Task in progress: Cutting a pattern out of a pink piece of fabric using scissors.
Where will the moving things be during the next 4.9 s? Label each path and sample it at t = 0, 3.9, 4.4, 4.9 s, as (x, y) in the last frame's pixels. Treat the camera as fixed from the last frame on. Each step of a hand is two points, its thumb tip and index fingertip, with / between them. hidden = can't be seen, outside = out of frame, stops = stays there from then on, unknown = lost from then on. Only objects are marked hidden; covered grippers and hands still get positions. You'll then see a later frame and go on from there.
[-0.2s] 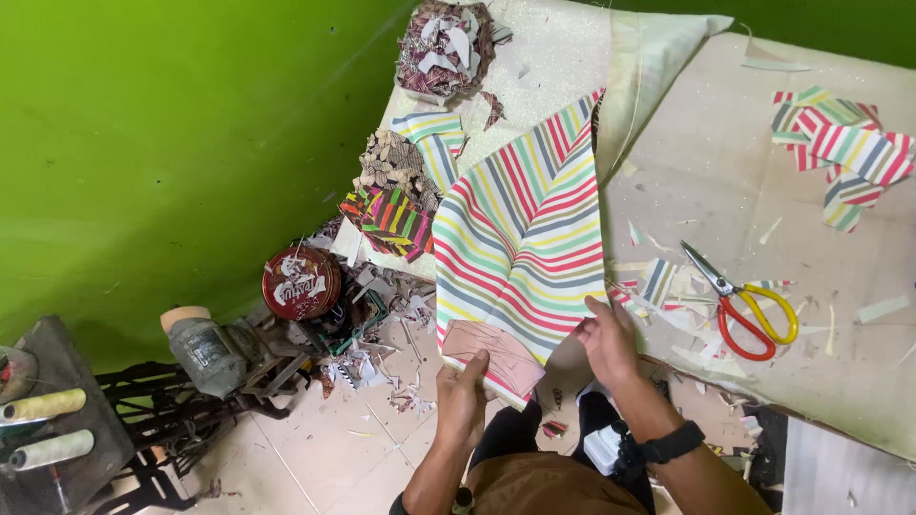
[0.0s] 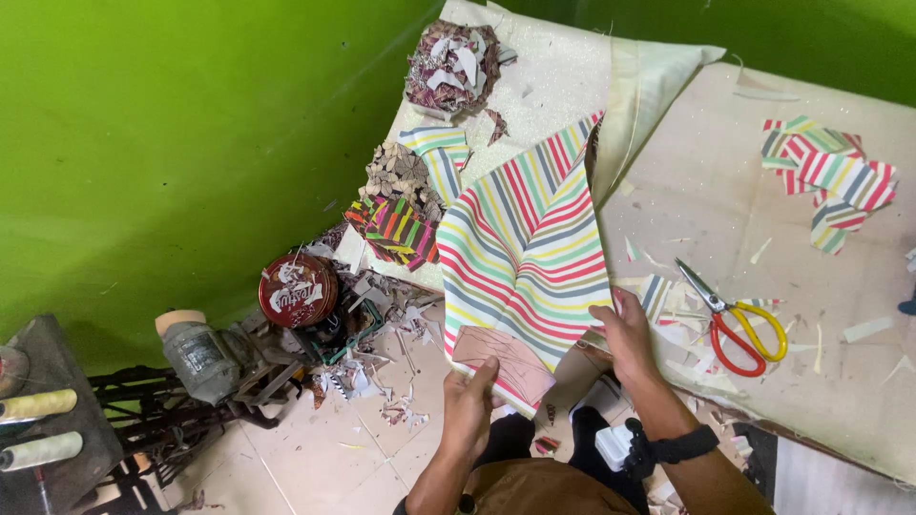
large striped fabric: (530, 243) (569, 221) (552, 223) (559, 203)
pink pattern piece: (504, 363) hidden hidden (460, 364)
right hand: (593, 307)/(601, 292) (704, 45)/(689, 53) (702, 84)/(721, 65) (692, 143)/(694, 134)

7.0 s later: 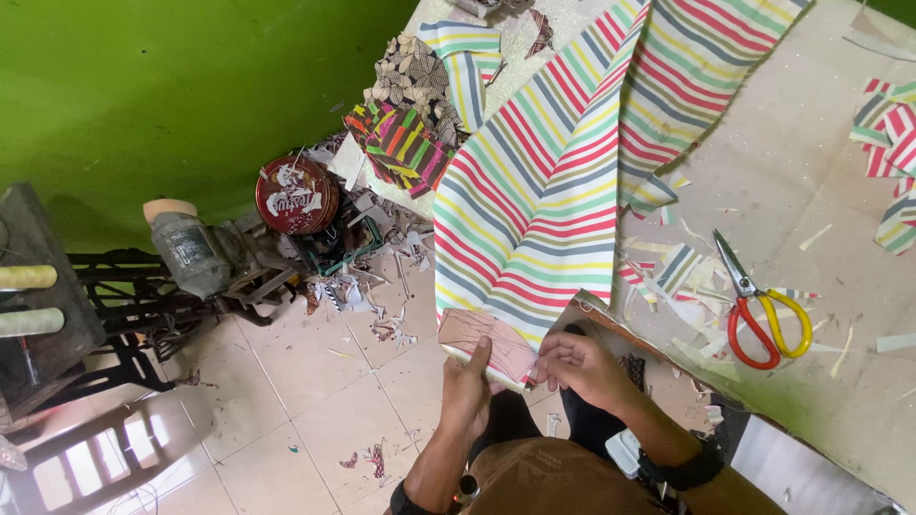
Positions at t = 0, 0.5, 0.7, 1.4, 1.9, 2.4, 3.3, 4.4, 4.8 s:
large striped fabric: (575, 160) (575, 161) (573, 157) (586, 168) (583, 168) (587, 157) (609, 146) (596, 146) (600, 142)
pink pattern piece: (490, 343) (489, 340) (488, 340) (500, 357) (499, 353) (509, 342) (524, 348) stops
red and yellow scissors: (751, 296) (751, 296) (751, 296) (751, 296) (751, 296) (751, 297) (698, 411) (624, 390) (626, 386)
left hand: (485, 338)/(495, 334) (479, 341)/(499, 340) (479, 343)/(497, 345) (491, 344)/(494, 330) (500, 348)/(497, 334) (511, 340)/(504, 328) (536, 353)/(525, 337) (530, 356)/(516, 340) (535, 357)/(521, 345)
right hand: (544, 363)/(536, 360) (538, 356)/(534, 360) (536, 354)/(534, 359) (574, 369)/(574, 369) (760, 361)/(781, 348) (738, 333)/(767, 305) (718, 426)/(674, 401) (658, 404)/(606, 393) (658, 403)/(609, 394)

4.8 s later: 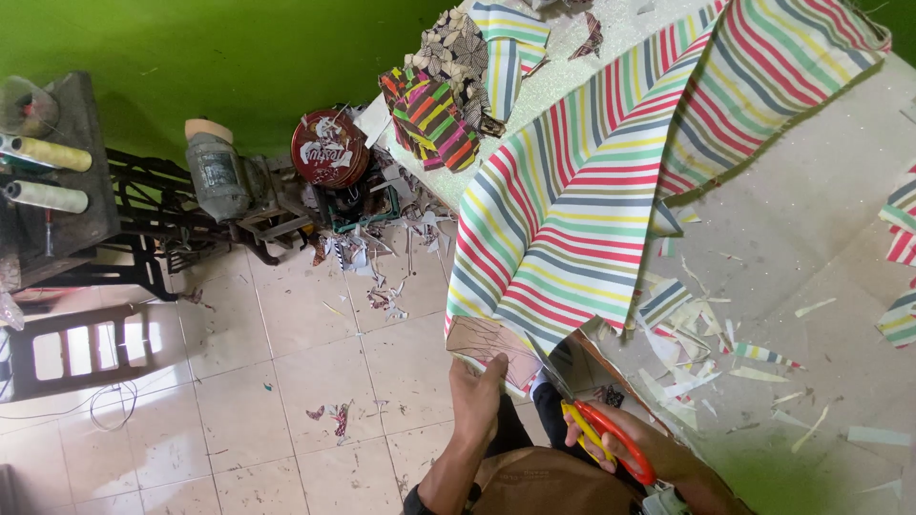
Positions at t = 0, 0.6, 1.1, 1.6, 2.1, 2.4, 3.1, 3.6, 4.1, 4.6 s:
large striped fabric: (618, 160) (621, 162) (622, 163) (629, 166) (636, 170) (634, 166) (634, 175) stops
pink pattern piece: (495, 349) (497, 351) (498, 355) (501, 358) (502, 358) (500, 359) (505, 365) stops
red and yellow scissors: (575, 405) (576, 406) (577, 410) (576, 406) (577, 400) (578, 398) (572, 386) (571, 378) (566, 375) (604, 393)
left hand: (502, 358)/(493, 344) (504, 358)/(493, 341) (504, 360)/(497, 344) (507, 366)/(499, 350) (509, 366)/(510, 358) (507, 366)/(505, 356) (512, 368)/(504, 354) (512, 373)/(507, 357) (513, 379)/(508, 359) (509, 377)/(500, 355)
right hand: (609, 432)/(566, 412) (606, 432)/(567, 428) (592, 426)/(575, 428) (583, 425)/(574, 428) (583, 418)/(576, 422) (586, 415)/(582, 420) (584, 401)/(578, 407) (582, 394)/(578, 398) (577, 390)/(574, 389) (617, 421)/(611, 408)

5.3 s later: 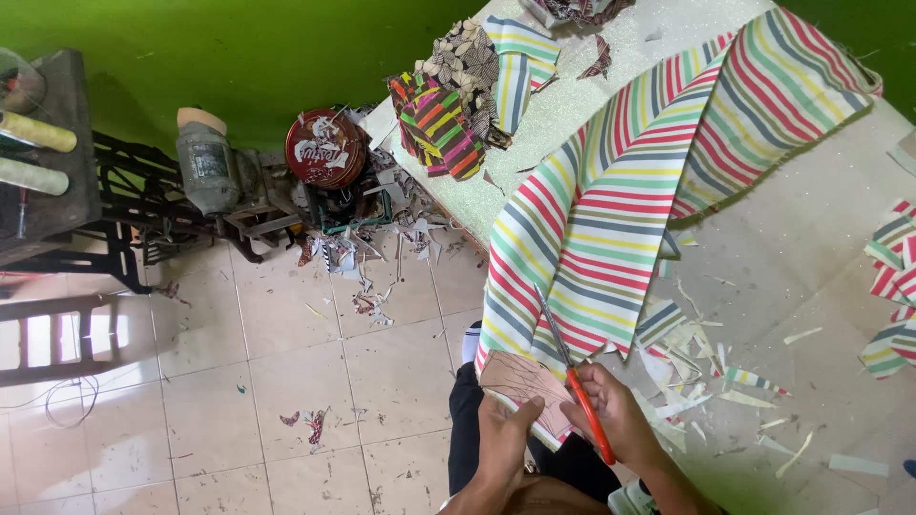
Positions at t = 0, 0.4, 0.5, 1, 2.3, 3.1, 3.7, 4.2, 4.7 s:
red and yellow scissors: (571, 372) (567, 380) (567, 380) (632, 423) (592, 397) (587, 389) (584, 379) (579, 373) (576, 364)
left hand: (537, 400)/(530, 377) (526, 384)/(529, 370) (521, 382)/(524, 369) (506, 371)/(507, 356) (511, 367)/(514, 355) (510, 365)/(512, 350) (509, 367)/(514, 355) stops
right hand: (561, 406)/(568, 380) (562, 417)/(568, 389) (561, 419)/(567, 391) (648, 452)/(629, 432) (601, 416)/(598, 418) (595, 412)/(592, 404) (594, 398)/(592, 387) (584, 392)/(584, 383) (582, 390)/(589, 379)

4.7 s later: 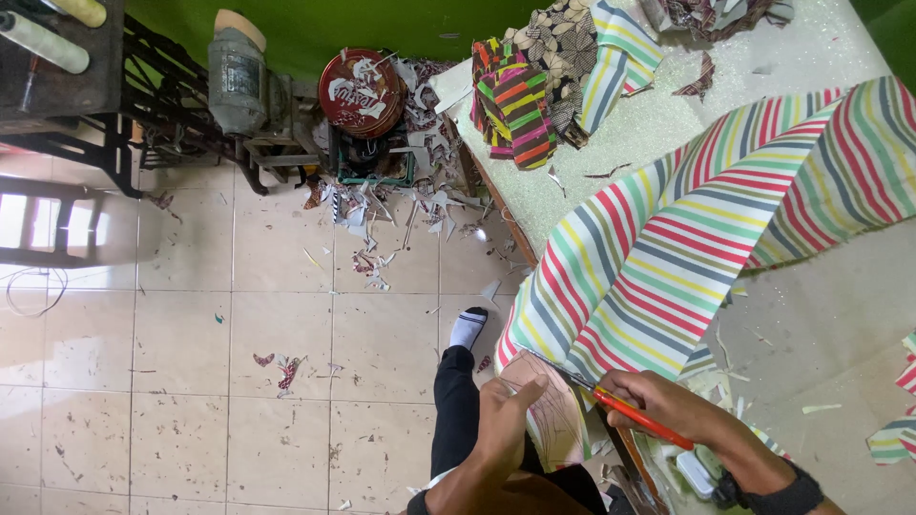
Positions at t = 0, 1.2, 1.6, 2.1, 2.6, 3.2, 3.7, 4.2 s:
large striped fabric: (713, 233) (714, 233) (719, 229) (725, 237) (727, 250) stops
pink pattern piece: (550, 406) (554, 411) (556, 419) (559, 439) (570, 448) (568, 453) (569, 455) (578, 450)
red and yellow scissors: (600, 392) (617, 400) (658, 391) (657, 369) (624, 376) (632, 377) (630, 386) (626, 386)
left hand: (541, 381)/(547, 371) (545, 386)/(544, 372) (549, 393)/(547, 373) (560, 406)/(564, 390) (573, 420)/(574, 413) (573, 423)/(575, 417) (582, 427)/(582, 414) (595, 426)/(596, 411)
right hand: (604, 420)/(608, 409) (635, 430)/(619, 409) (687, 434)/(652, 401) (687, 394)/(664, 379) (663, 404)/(629, 388) (679, 412)/(655, 386) (672, 419)/(654, 393) (673, 428)/(635, 385)

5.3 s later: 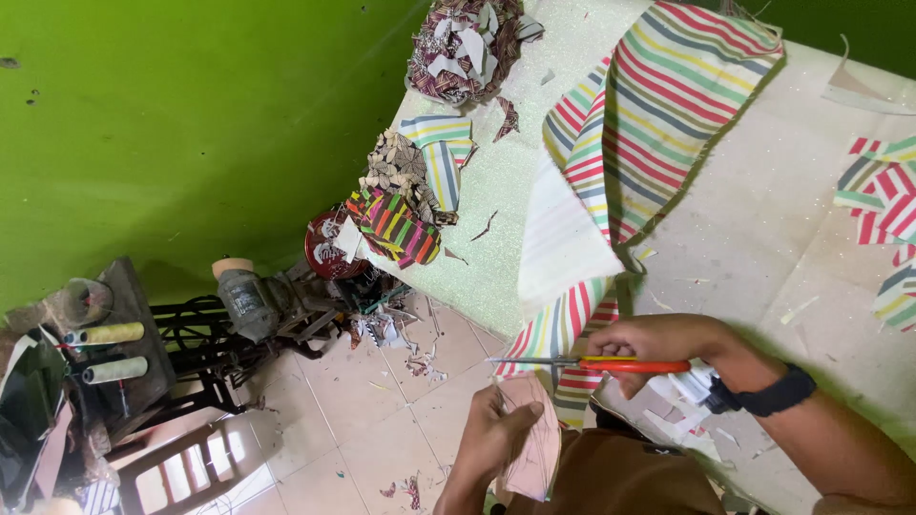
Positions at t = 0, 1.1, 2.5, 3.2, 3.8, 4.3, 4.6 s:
large striped fabric: (601, 207) (543, 253) stops
pink pattern piece: (532, 433) (510, 324) (500, 356) (467, 425) (441, 395) (454, 390) (456, 392)
red and yellow scissors: (584, 362) (668, 375) (599, 377) (559, 388) (589, 435) (568, 446) (574, 419)
left hand: (539, 406)/(543, 400) (498, 296)/(511, 279) (427, 352)/(448, 308) (498, 441)/(517, 413) (473, 377)/(482, 366) (482, 377)/(488, 361) (483, 378)/(491, 363)
right hand: (626, 405)/(594, 370) (647, 407)/(671, 385) (565, 381)/(602, 366) (538, 413)/(568, 386) (560, 457)/(579, 422) (559, 455)/(553, 435) (593, 424)/(551, 437)

